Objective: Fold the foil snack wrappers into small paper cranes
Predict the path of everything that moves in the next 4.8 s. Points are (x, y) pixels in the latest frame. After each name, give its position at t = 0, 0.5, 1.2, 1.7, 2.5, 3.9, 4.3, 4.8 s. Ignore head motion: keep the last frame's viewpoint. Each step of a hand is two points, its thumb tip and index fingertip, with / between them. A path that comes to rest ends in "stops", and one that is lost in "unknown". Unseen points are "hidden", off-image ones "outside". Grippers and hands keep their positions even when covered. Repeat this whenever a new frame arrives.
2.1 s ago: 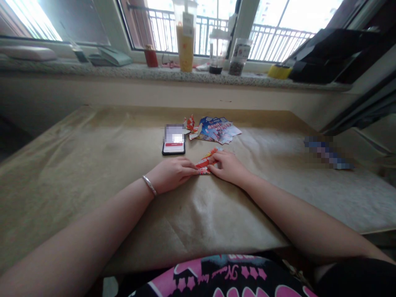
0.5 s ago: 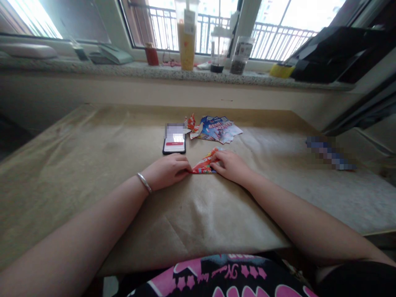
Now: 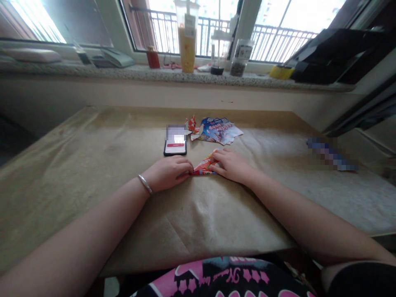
left hand: (188, 174)/(192, 175) (190, 173)/(197, 174) (192, 175)/(200, 175) (190, 175)/(198, 175) (182, 175)/(190, 179) (188, 177)/(199, 176) stops
right hand: (210, 168)/(212, 163) (199, 171)/(204, 169) (201, 169)/(204, 169) (201, 169)/(204, 169) (202, 170)/(205, 169) (204, 170)/(201, 171) (206, 173)/(202, 176) (204, 176)/(200, 177)

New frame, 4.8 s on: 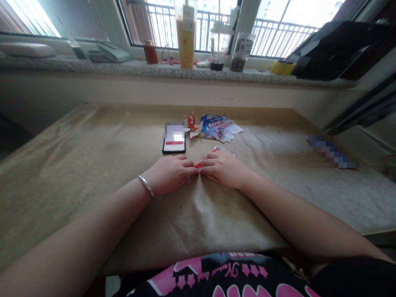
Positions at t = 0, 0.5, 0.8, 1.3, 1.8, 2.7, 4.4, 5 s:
red and blue folded snack wrapper: (202, 163) (205, 161) (206, 159) (207, 159) (209, 159) (211, 159) stops
left hand: (189, 175)/(200, 173) (187, 174)/(199, 174) (188, 174)/(200, 174) (182, 176)/(195, 178) (182, 175)/(193, 178) (179, 175)/(189, 180) stops
right hand: (204, 174)/(199, 176) (210, 173)/(206, 175) (209, 171)/(205, 173) (215, 169)/(211, 172) (221, 168)/(221, 171) (230, 167)/(227, 172) (238, 166)/(234, 172) (240, 161)/(236, 164)

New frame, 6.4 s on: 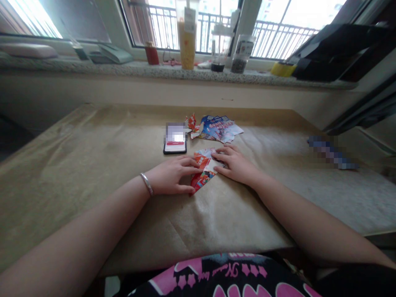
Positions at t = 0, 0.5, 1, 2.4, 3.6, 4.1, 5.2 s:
left hand: (196, 190)/(205, 172) (198, 190)/(206, 170) (200, 187)/(205, 168) (198, 172)/(202, 152) (202, 181)/(211, 174) (204, 181)/(206, 176) (209, 185)/(214, 169)
right hand: (215, 169)/(211, 157) (215, 168)/(210, 156) (220, 157)/(214, 155) (223, 176)/(214, 159) (227, 171)/(224, 164) (223, 168)/(219, 168) (220, 161)/(221, 163)

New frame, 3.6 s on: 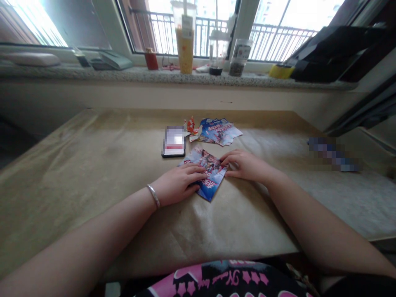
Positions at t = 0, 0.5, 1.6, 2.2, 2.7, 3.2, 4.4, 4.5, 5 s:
red and blue folded snack wrapper: (207, 172) (204, 171) (206, 167) (207, 166) (206, 162) (206, 165) stops
left hand: (199, 186)/(208, 178) (200, 186)/(203, 181) (206, 190)/(211, 173) (209, 184)/(213, 169) (206, 179)/(211, 173) (208, 187)/(211, 174) (207, 185)/(208, 158) (207, 185)/(208, 156) (205, 183)/(207, 152)
right hand: (224, 175)/(222, 168) (220, 173)/(216, 172) (217, 165)/(218, 166) (220, 161)/(220, 163) (216, 163)/(220, 162) (216, 163)/(216, 164) (215, 163)/(217, 157) (215, 163)/(218, 152) (214, 166)/(216, 165)

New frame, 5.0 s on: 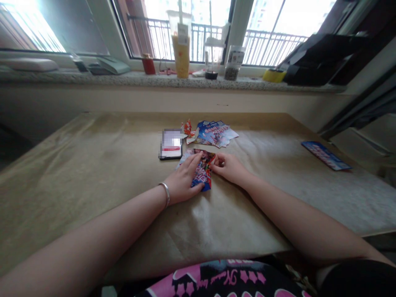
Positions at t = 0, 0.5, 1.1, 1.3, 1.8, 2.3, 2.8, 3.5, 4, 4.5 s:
red and blue folded snack wrapper: (203, 168) (204, 166) (205, 170) (203, 168) (197, 165) (197, 167) (201, 163) (200, 161) (199, 164) (199, 158)
left hand: (202, 184)/(203, 154) (205, 194)/(204, 153) (201, 186)/(205, 153) (202, 183)/(202, 150) (200, 174)/(193, 140) (200, 172)/(193, 140) (196, 166)/(201, 161) (196, 168)/(200, 158) (199, 168)/(198, 165) (203, 174)/(203, 169)

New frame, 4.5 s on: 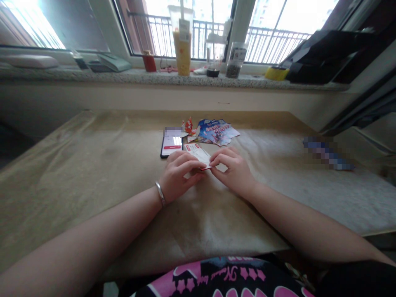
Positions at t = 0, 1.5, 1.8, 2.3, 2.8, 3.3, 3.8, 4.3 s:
red and blue folded snack wrapper: (200, 157) (203, 158) (204, 158) (204, 159) (205, 162) stops
left hand: (204, 172)/(203, 168) (195, 163)/(195, 164) (194, 163)/(195, 163) (196, 164)/(198, 164) (198, 168)/(199, 171) (199, 169)/(198, 171) (200, 172)/(199, 176) (199, 171)/(198, 175)
right hand: (212, 167)/(213, 169) (214, 164)/(213, 165) (214, 163)/(214, 166) (213, 165)/(213, 167) (211, 168)/(210, 169) (210, 169)/(208, 171) (208, 173)/(205, 174) (210, 171)/(208, 172)

